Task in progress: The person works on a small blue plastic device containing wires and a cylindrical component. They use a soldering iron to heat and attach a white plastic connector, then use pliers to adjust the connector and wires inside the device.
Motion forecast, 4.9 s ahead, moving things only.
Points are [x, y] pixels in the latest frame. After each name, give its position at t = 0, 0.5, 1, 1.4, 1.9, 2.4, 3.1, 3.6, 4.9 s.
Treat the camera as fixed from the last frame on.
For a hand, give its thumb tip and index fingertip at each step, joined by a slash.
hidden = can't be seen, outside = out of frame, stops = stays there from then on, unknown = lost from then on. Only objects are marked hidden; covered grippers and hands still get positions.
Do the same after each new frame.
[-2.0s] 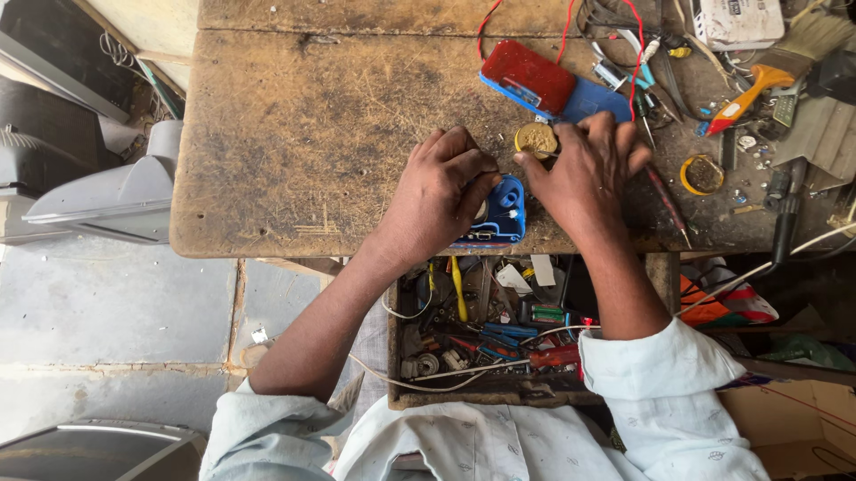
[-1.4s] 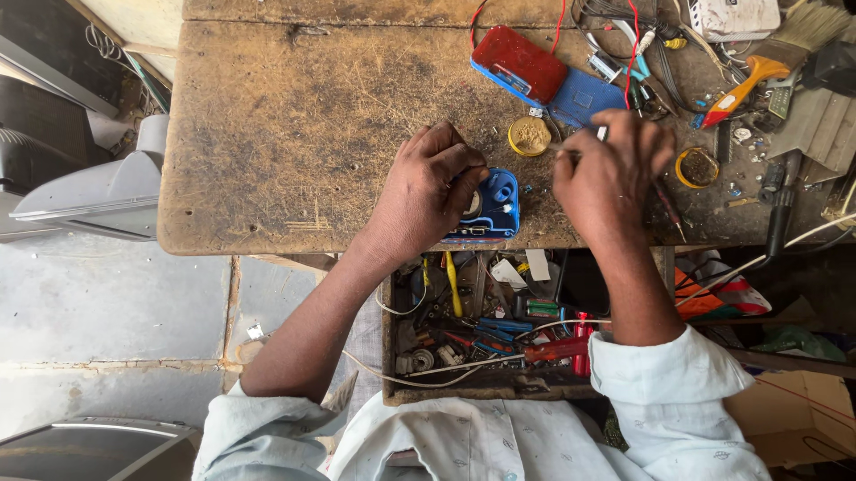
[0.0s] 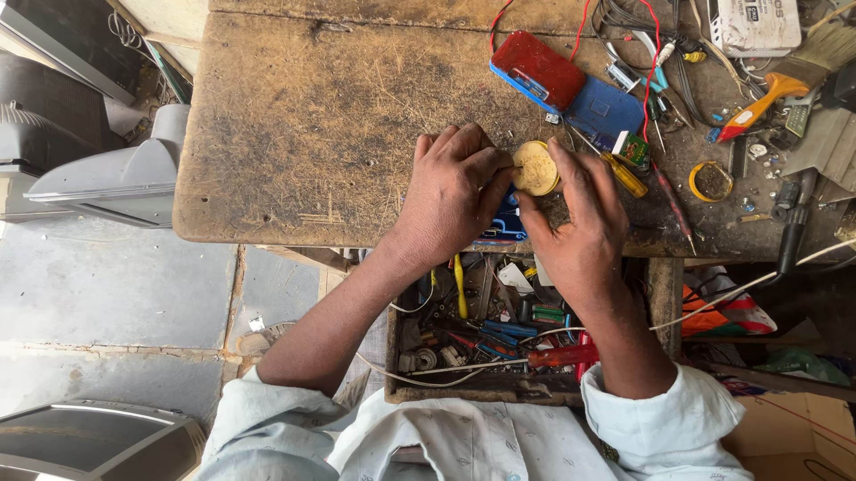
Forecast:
blue plastic device with wires: [500, 220] [507, 216] [487, 208] [479, 197] [454, 188] [458, 193] [463, 204] [456, 193] [448, 200]
yellow tin of flux paste: [535, 168] [535, 167] [561, 193] stops
yellow-rimmed tin lid: [710, 182] [710, 182] [710, 182] [710, 182] [710, 182] [731, 200] [617, 250] [606, 240] [606, 240]
left hand: [508, 175]/[505, 166] [509, 176]/[509, 167] [494, 171]/[491, 165] [485, 161]/[487, 155] [466, 149]/[470, 148] [458, 162]/[466, 155] [465, 174]/[466, 166] [452, 157]/[459, 154] [454, 165]/[456, 160]
right hand: [525, 195]/[555, 137] [526, 194]/[565, 140] [540, 218]/[583, 183] [502, 237]/[530, 201] [591, 222]/[629, 197] [712, 219]/[770, 209] [605, 269]/[654, 231] [814, 309]/outside [825, 254]/[826, 246]

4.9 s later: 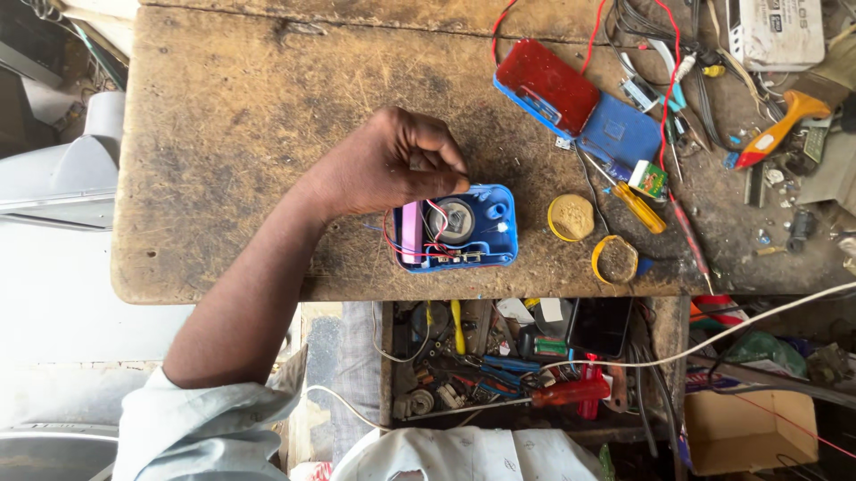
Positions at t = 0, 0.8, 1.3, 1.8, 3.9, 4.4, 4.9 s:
soldering iron: hidden [615, 160] [593, 156] [586, 159] [706, 281] [702, 284] [696, 286]
left hand: [462, 188]/[463, 180] [464, 188]/[466, 180] [465, 187]/[468, 179] [467, 187]/[466, 180] [485, 225]/[476, 210] [467, 233]/[485, 193] [471, 234]/[489, 192]
right hand: [840, 278]/[837, 265] [655, 166]/[665, 145] [630, 163]/[638, 139] [621, 175]/[623, 152] [775, 366]/[752, 352] [739, 346]/[731, 343] [738, 352]/[724, 347]

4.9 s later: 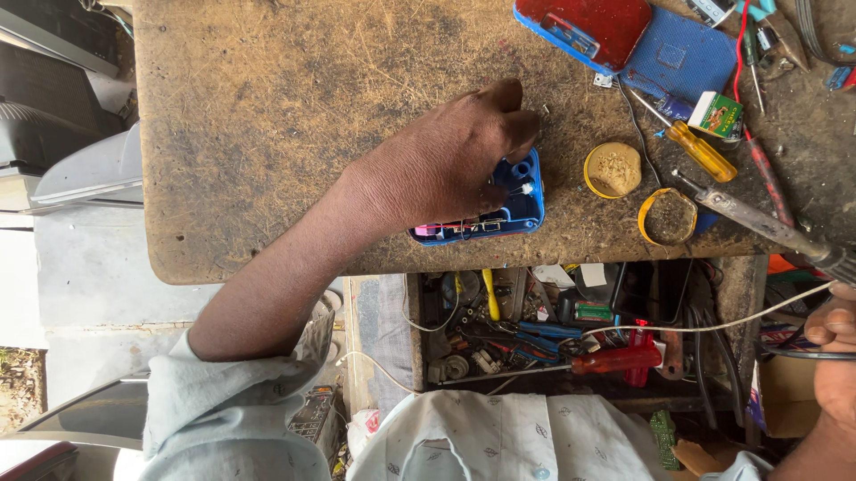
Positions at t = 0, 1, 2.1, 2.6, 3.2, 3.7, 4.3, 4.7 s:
soldering iron: [802, 243] [799, 251] [790, 255] [785, 257] [782, 259] [789, 258] [788, 260] [780, 258]
left hand: [499, 197]/[516, 147] [500, 200]/[518, 151] [501, 193]/[506, 174] [500, 180]/[508, 171] [505, 180]/[500, 180] [489, 179]/[504, 168] [480, 146]/[508, 122] [500, 155]/[522, 145]
right hand: [855, 325]/[837, 317] outside/[834, 355] outside/[826, 363] outside/[834, 346] outside/[835, 342] outside/[823, 356] outside/[824, 331] [851, 343]/[816, 331]

